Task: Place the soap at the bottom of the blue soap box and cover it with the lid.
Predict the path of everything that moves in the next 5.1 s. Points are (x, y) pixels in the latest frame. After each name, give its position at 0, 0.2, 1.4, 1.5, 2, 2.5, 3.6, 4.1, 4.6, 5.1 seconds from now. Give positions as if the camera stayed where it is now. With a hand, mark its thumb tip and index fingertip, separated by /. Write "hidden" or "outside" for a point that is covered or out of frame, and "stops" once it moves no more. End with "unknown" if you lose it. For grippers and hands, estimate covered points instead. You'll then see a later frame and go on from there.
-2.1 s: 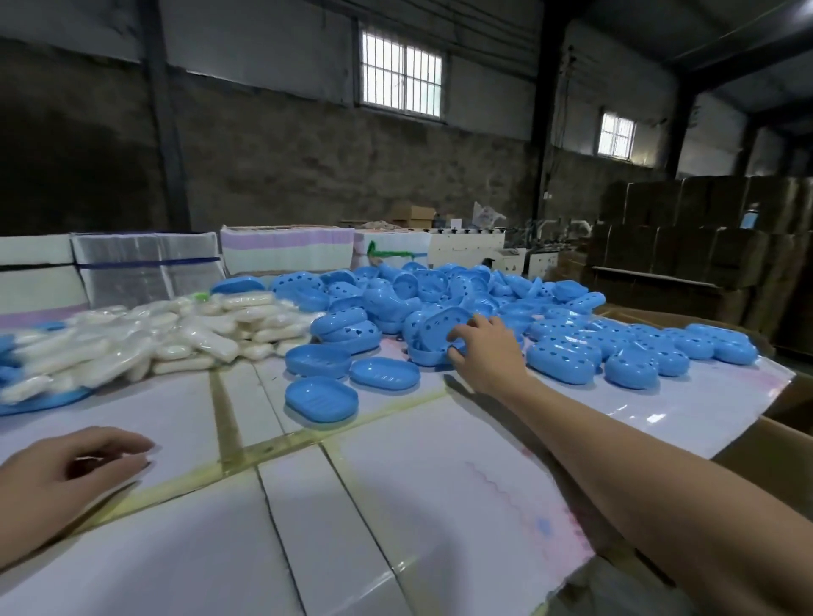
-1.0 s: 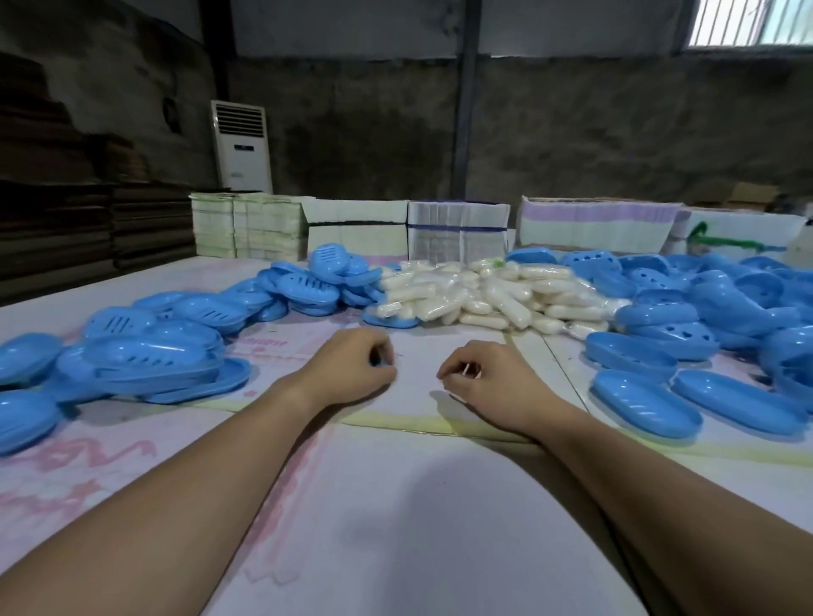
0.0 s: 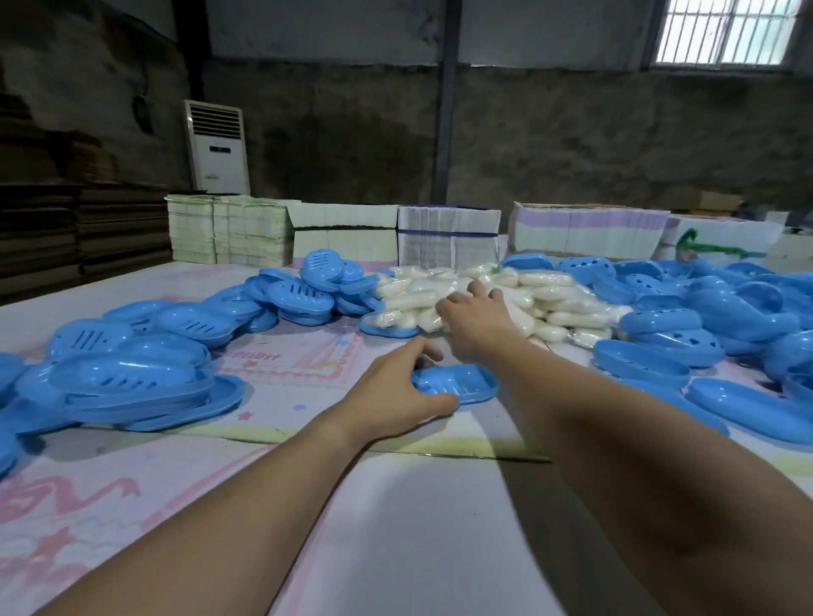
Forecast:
blue slotted soap box base: (453, 382) (456, 384) (452, 403) (452, 405) (510, 427) (506, 422) (485, 405) (459, 375) (466, 376) (475, 377)
white wrapped soap bar: hidden hidden (454, 390) (454, 392) (510, 413) (502, 404) (467, 389) hidden hidden hidden
blue perforated soap box lid: (640, 362) (640, 362) (640, 362) (640, 362) (651, 358) (537, 349) (500, 375) (489, 371) stops
left hand: (453, 400)/(443, 360) (457, 400)/(444, 360) (483, 427)/(463, 385) (482, 426)/(465, 385) (504, 438)/(502, 402) (507, 428)/(495, 392) (482, 414)/(456, 347) (477, 394)/(453, 342) (475, 396)/(467, 336) (480, 375)/(478, 326)
right hand: (459, 333)/(444, 308) (455, 324)/(449, 307) (448, 387)/(437, 365) (446, 388)/(436, 367) (582, 375)/(581, 359) (535, 347)/(512, 310) (498, 394)/(492, 354) (491, 400)/(482, 337) (491, 400)/(484, 333) (485, 390)/(477, 335)

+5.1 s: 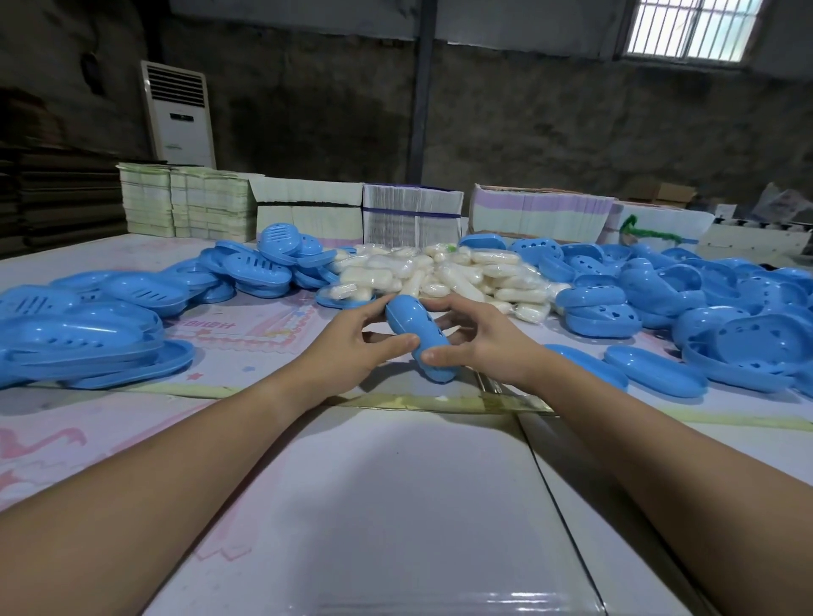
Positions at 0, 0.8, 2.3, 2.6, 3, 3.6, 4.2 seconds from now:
blue slotted soap box base: (412, 340) (484, 311) hidden hidden hidden hidden hidden
blue perforated soap box lid: (422, 335) (499, 305) hidden hidden hidden hidden hidden
blue slotted soap box base: hidden hidden hidden hidden (83, 333) (68, 336) (298, 330)
left hand: (414, 338)/(416, 295) (423, 346)/(418, 315) (396, 382)/(400, 368) (410, 375)/(424, 370) (385, 352)/(393, 358) (225, 324)/(210, 312) (297, 325)/(302, 310)
right hand: (419, 352)/(417, 303) (474, 337)/(484, 278) (751, 331)/(741, 318) (522, 321)/(513, 319) (399, 344)/(384, 343) (388, 366)/(376, 373) (395, 362)/(381, 368)

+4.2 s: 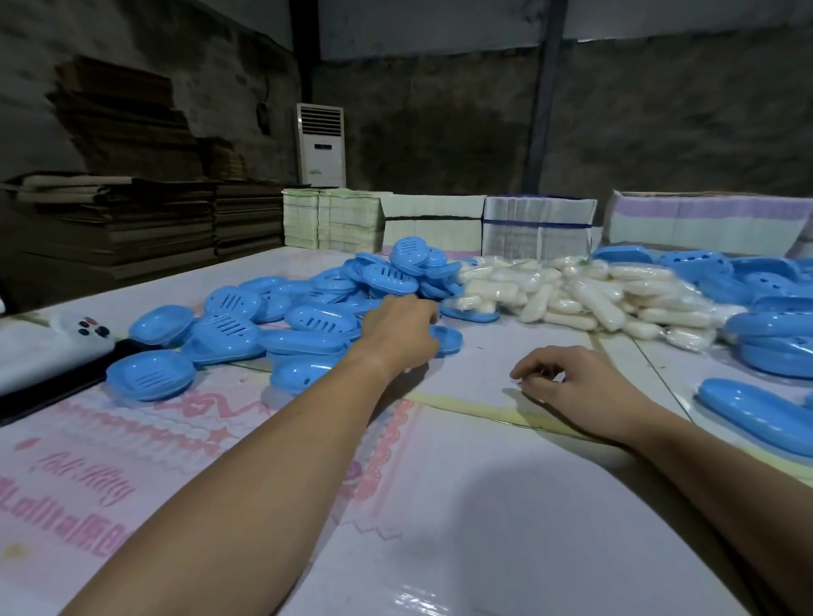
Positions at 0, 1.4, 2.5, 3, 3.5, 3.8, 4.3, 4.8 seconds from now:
blue slotted soap box base: (434, 339) (560, 376) (563, 373) (571, 376) (566, 376) (559, 386) (567, 386) (570, 385)
white wrapped soap bar: hidden hidden (650, 350) (651, 364) (607, 338) (541, 370) (548, 370) (548, 371)
left hand: (427, 333)/(431, 320) (540, 395)/(556, 382) (547, 382)/(549, 354) (548, 386)/(549, 361) (547, 391)/(541, 341) (545, 388)/(526, 325) (545, 385)/(536, 353) (544, 385)/(535, 353)
right hand: (526, 380)/(511, 385) (647, 346)/(670, 333) (645, 349)/(658, 333) (629, 366)/(630, 359) (600, 339)/(604, 308) (556, 354)/(552, 332) (591, 361)/(596, 355) (668, 383)/(640, 359)

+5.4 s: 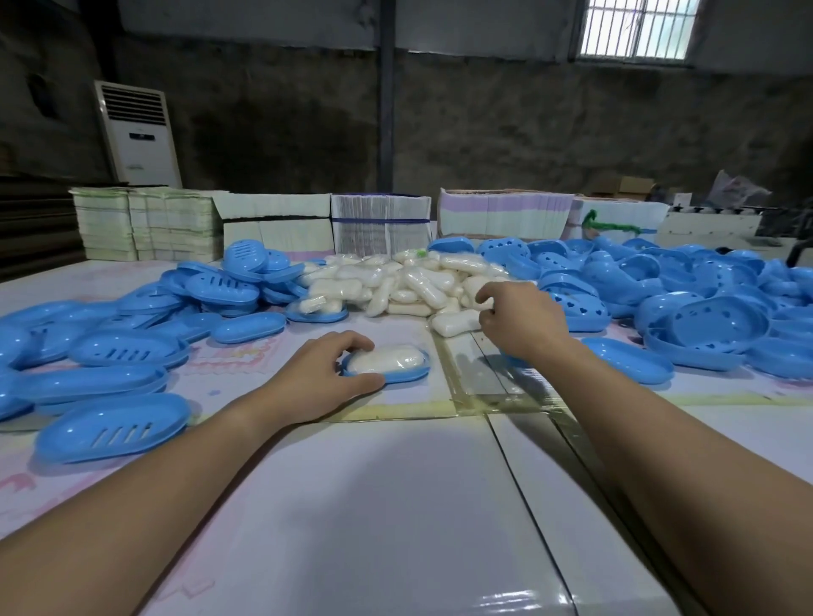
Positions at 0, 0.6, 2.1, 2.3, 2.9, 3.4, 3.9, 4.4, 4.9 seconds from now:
blue slotted soap box base: (389, 373) (389, 371) (390, 373) (388, 374) (389, 374) (386, 375) (383, 378) (376, 364) (375, 359)
blue perforated soap box lid: (578, 312) (573, 299) (441, 314) (449, 314) (455, 300) (390, 329) (376, 326) (377, 346) (389, 342)
left hand: (383, 375)/(374, 345) (382, 375)/(375, 345) (382, 375)/(375, 346) (382, 375)/(375, 346) (385, 383)/(375, 340) (387, 384)/(374, 345) (384, 385)/(367, 331) (377, 378)/(359, 323) (370, 366)/(352, 320)
right hand: (488, 306)/(476, 291) (544, 327)/(539, 321) (443, 343)/(443, 283) (438, 339)/(453, 294) (475, 267)/(484, 279) (396, 313)/(402, 294) (382, 338)/(378, 302) (372, 368)/(369, 315) (386, 359)/(385, 317)

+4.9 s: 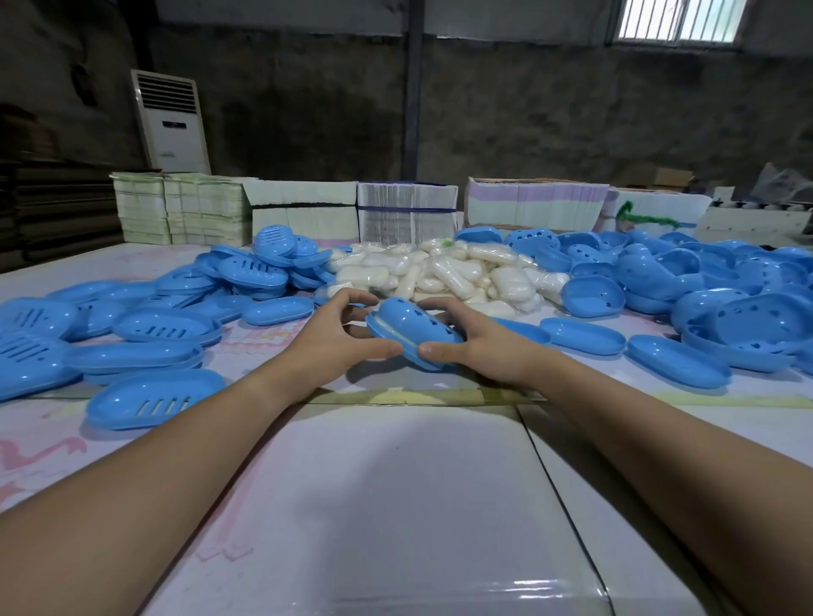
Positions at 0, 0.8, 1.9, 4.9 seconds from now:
blue slotted soap box base: (404, 345) (390, 310) (400, 314) hidden
blue perforated soap box lid: (418, 329) (412, 307) (409, 309) hidden
left hand: (399, 352)/(382, 306) (404, 312)/(409, 294) (406, 314)/(415, 297) unknown
right hand: (416, 345)/(415, 304) (395, 329)/(404, 277) (388, 345)/(404, 271) unknown

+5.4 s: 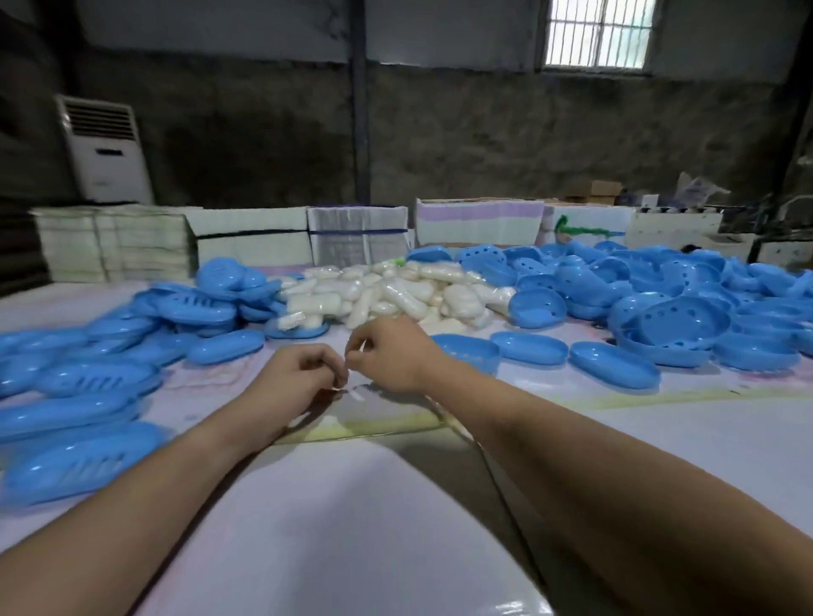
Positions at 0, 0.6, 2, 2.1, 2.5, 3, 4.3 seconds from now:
blue slotted soap box base: (225, 345) (233, 339) (233, 348) (248, 353) (363, 383) (364, 378) (362, 388)
white wrapped soap bar: (440, 329) (440, 329) (440, 329) (440, 329) (435, 329) (429, 331) (370, 363)
left hand: (324, 384)/(343, 386) (262, 371)/(244, 348) (266, 368)/(257, 366) (273, 369)/(270, 368) (360, 395)/(361, 391) (350, 391)/(349, 389) (349, 391)/(347, 354)
right hand: (347, 355)/(344, 360) (341, 385)/(331, 389) (349, 381)/(337, 388) (349, 380)/(337, 386) (394, 342)/(386, 336) (432, 337)/(419, 317) (367, 370)/(373, 331)

